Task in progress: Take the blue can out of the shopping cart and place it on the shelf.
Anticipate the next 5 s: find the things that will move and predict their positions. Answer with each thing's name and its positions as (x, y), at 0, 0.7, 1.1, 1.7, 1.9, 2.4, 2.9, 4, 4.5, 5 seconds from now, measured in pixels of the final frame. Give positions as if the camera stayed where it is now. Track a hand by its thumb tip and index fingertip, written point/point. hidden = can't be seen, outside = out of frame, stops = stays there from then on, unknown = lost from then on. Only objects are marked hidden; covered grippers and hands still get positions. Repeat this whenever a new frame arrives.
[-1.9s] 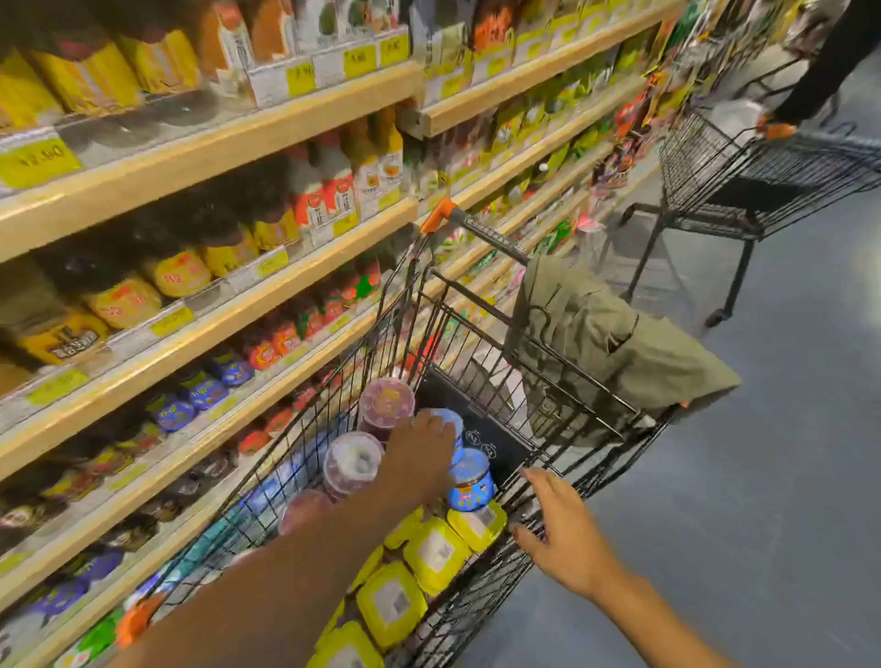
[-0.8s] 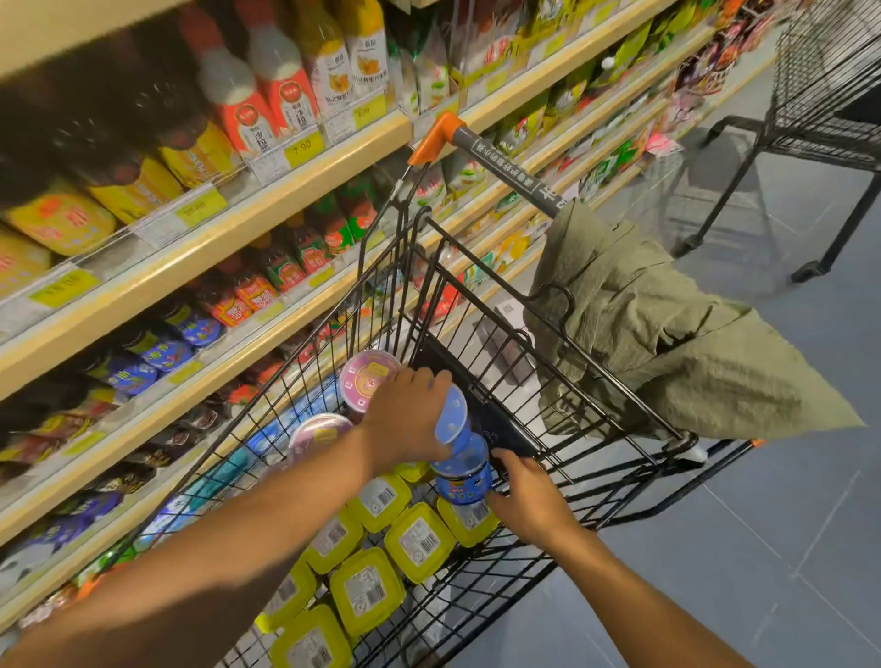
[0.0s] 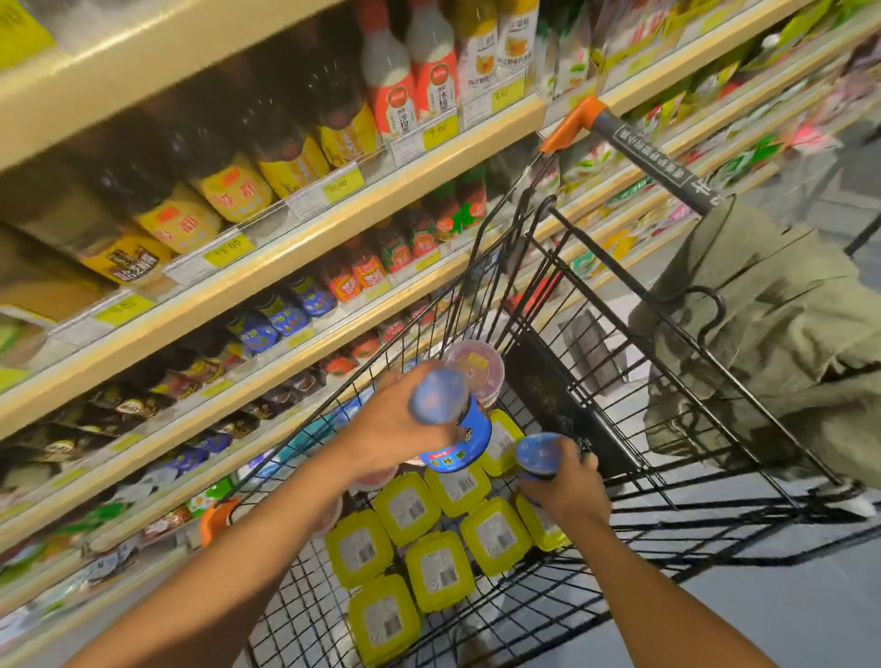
blue can: (452, 420) (270, 396) outside hidden hidden hidden outside outside outside outside
blue can: (542, 460) (460, 343) (40, 423) hidden hidden hidden hidden hidden hidden hidden
left hand: (461, 434)/(452, 367) (278, 425)/(227, 353) outside unknown
right hand: (517, 481)/(554, 447) (424, 396)/(447, 308) outside unknown

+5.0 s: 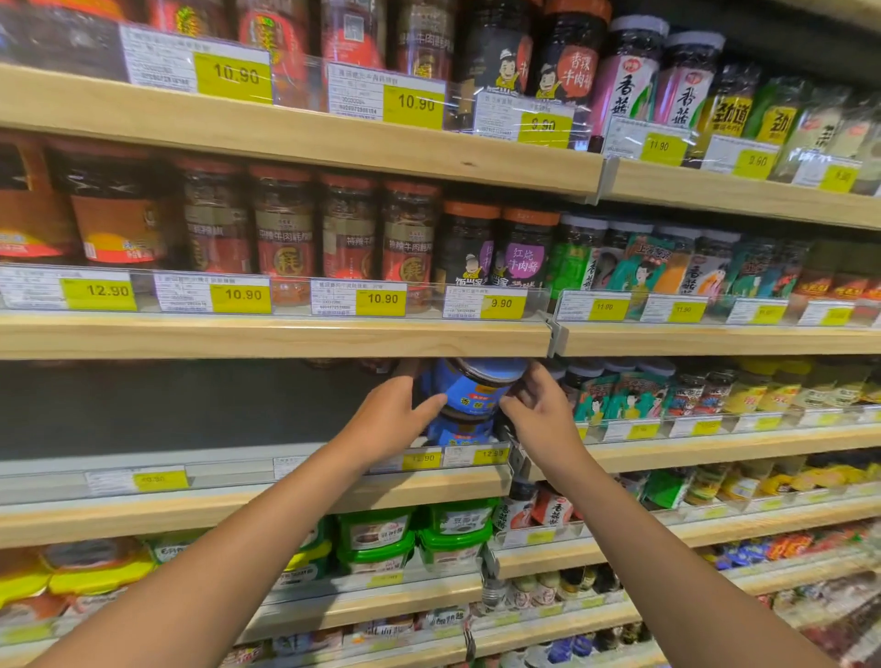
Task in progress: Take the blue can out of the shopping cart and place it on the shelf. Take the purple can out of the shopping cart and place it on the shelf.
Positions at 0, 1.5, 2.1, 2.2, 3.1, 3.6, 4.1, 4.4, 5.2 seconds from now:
left hand: (441, 393)/(411, 409) (473, 443)/(452, 386) outside/(861, 626) outside outside outside outside outside outside/(859, 639)
right hand: (503, 401)/(501, 364) (522, 427)/(533, 384) outside outside outside outside outside outside outside

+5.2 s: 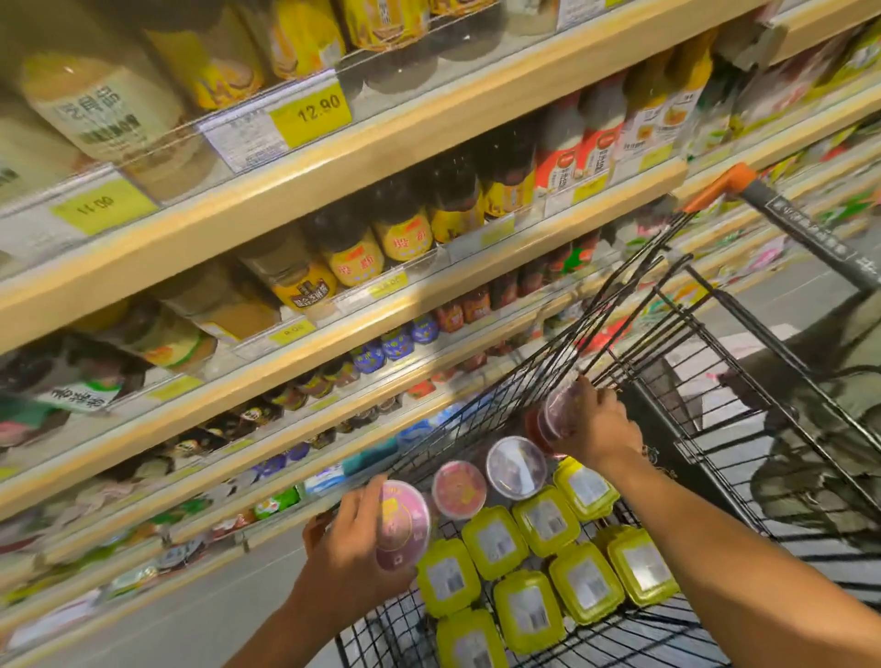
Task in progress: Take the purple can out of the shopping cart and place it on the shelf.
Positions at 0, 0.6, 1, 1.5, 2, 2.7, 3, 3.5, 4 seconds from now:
purple can: (396, 525) (367, 525) (200, 582) outside hidden hidden outside outside outside
purple can: (557, 416) (555, 423) (432, 439) outside hidden hidden outside outside outside
left hand: (419, 568)/(390, 481) (395, 580)/(356, 464) (222, 650)/(176, 518) outside unknown
right hand: (544, 447)/(581, 380) (537, 464)/(574, 388) (404, 509)/(426, 379) outside unknown

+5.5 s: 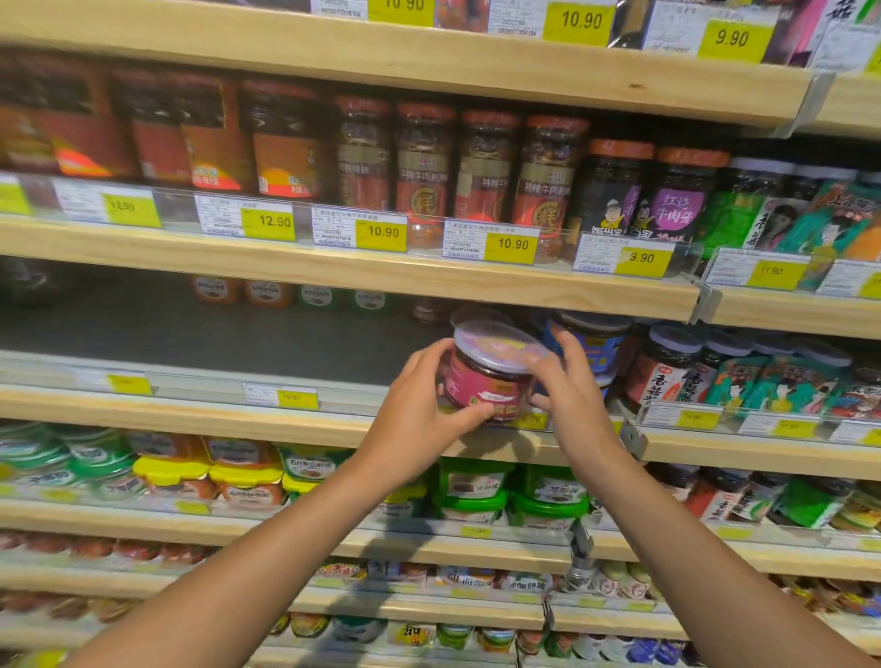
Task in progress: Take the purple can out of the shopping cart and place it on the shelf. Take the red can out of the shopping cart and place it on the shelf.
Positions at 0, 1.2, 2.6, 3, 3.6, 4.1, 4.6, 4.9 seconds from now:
purple can: (491, 370) (482, 314) stops
left hand: (493, 406)/(466, 341) (457, 321)/(461, 302) (621, 518)/(628, 416) outside outside outside outside outside
right hand: (518, 348)/(548, 322) (501, 345)/(496, 350) (681, 509)/(706, 422) outside outside outside outside outside

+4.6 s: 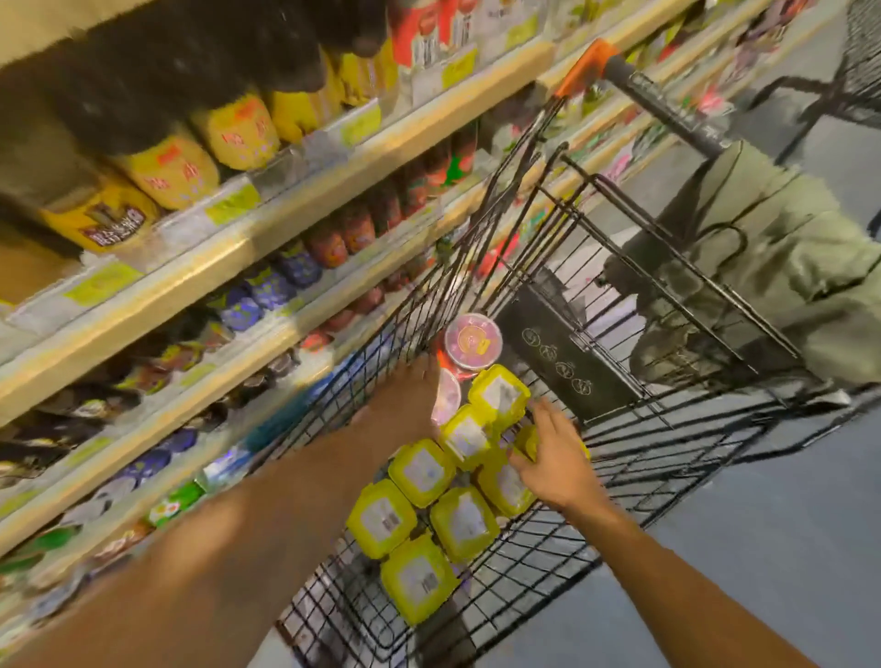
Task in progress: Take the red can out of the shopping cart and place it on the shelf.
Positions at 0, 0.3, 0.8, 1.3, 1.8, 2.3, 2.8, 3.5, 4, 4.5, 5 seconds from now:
purple can: (443, 397) (443, 397) (403, 433) (377, 434) (309, 404) outside hidden hidden hidden hidden hidden
purple can: (471, 343) (471, 343) (467, 343) (467, 345) (450, 312) outside hidden hidden hidden hidden hidden
left hand: (441, 431)/(429, 354) (443, 429)/(439, 361) (416, 471)/(403, 397) (398, 472)/(368, 405) (312, 451)/(259, 350) unknown
right hand: (509, 451)/(532, 401) (502, 429)/(516, 401) (444, 376)/(491, 322) (455, 370)/(485, 317) (444, 352)/(466, 271) outside unknown

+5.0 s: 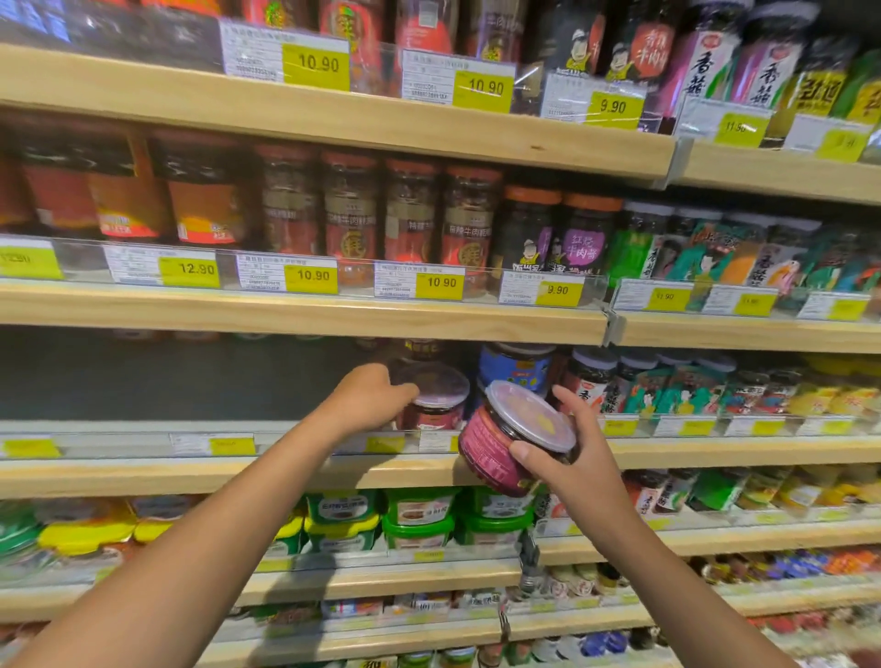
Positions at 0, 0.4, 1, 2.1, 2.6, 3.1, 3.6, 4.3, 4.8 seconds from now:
purple can: (434, 397) (420, 411) (420, 411) (420, 411) (420, 411) hidden hidden hidden hidden
purple can: (515, 437) (465, 385) (431, 368) (423, 363) (423, 363) hidden hidden hidden hidden
left hand: (416, 388)/(393, 405) (386, 435)/(424, 369) (391, 401)/(389, 394) (494, 486)/(502, 421) outside/(819, 656) outside outside outside outside
right hand: (510, 438)/(546, 382) (442, 389)/(497, 350) (462, 371)/(462, 375) (544, 473)/(563, 409) outside outside outside outside outside

